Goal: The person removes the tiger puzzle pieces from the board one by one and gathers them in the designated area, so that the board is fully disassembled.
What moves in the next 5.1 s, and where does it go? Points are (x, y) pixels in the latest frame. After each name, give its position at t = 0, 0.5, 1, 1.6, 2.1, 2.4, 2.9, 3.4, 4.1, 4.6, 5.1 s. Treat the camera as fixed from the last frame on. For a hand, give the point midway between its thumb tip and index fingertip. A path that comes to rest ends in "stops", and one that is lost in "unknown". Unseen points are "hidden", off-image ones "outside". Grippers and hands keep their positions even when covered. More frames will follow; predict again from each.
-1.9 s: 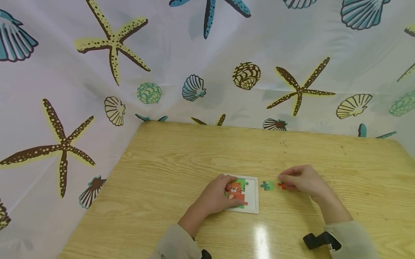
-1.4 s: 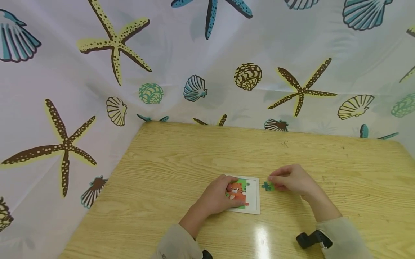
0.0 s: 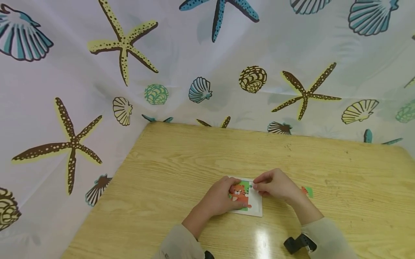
mostly green puzzle piece: (244, 185) (244, 185) (244, 185) (244, 185) (244, 185) (244, 185) (245, 185) (244, 184) (247, 184) (255, 185) (259, 187)
right hand: (238, 180) (237, 181) (237, 180) (237, 181) (237, 179) (236, 180) (236, 179) (235, 177) (239, 177) (246, 178) (250, 180)

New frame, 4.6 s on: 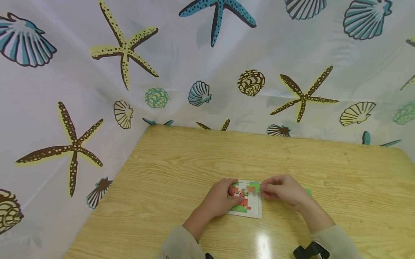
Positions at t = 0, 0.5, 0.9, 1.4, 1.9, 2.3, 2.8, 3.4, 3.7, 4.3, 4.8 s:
mostly green puzzle piece: (254, 187) (258, 189) (263, 190) (265, 193) (269, 198) (270, 200) (273, 202) (273, 203) (270, 205) stops
right hand: (245, 180) (250, 182) (253, 184) (255, 188) (258, 191) (259, 193) (261, 195) (262, 197) (262, 196) (254, 195) (246, 192)

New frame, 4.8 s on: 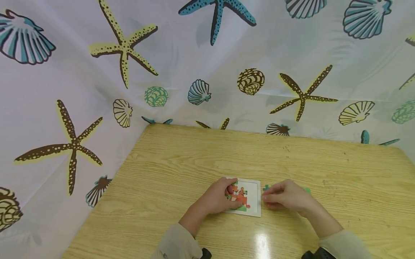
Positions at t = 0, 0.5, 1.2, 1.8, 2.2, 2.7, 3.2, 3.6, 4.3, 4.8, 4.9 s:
orange tiger puzzle piece: (242, 196) (242, 196) (242, 196) (242, 196) (241, 196) (242, 196) (243, 196) (245, 195) (249, 194) (252, 193) (255, 193)
right hand: (246, 190) (240, 190) (234, 189) (232, 188) (232, 187) (232, 186) (233, 181) (234, 182) (239, 184) (243, 185) (244, 185)

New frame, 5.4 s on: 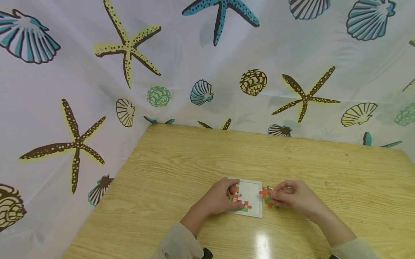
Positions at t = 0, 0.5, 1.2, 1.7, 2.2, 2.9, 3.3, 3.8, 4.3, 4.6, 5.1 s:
orange tiger puzzle piece: (267, 193) (275, 193) (285, 195) (289, 202) (291, 205) (294, 206) stops
right hand: (255, 187) (263, 187) (271, 190) (275, 194) (276, 196) (280, 197) (273, 196) (267, 196) (258, 197) (253, 196) (244, 196)

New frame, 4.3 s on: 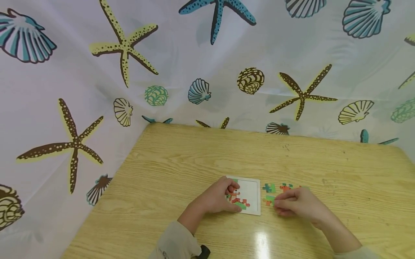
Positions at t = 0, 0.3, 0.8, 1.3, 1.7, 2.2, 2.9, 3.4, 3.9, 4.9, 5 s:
green and orange puzzle piece: (243, 204) (243, 204) (243, 204) (243, 204) (243, 204) (240, 205) (240, 204) (242, 204) (248, 203) (268, 201) (270, 201)
left hand: (227, 192) (226, 192) (227, 192) (227, 192) (224, 188) (223, 188) (221, 183) stops
right hand: (257, 195) (251, 194) (242, 194) (236, 194) (234, 194) (233, 194) (230, 194) (232, 192) (239, 192) (256, 190) (258, 190)

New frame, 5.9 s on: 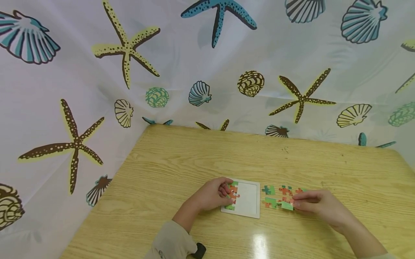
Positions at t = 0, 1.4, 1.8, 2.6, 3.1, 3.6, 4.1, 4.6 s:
green and orange puzzle piece: (287, 204) (302, 205) (306, 206) (308, 206) (307, 207) (306, 207) hidden hidden
right hand: (273, 194) (287, 196) (291, 197) (294, 197) (293, 195) (283, 192) (273, 192) (264, 191)

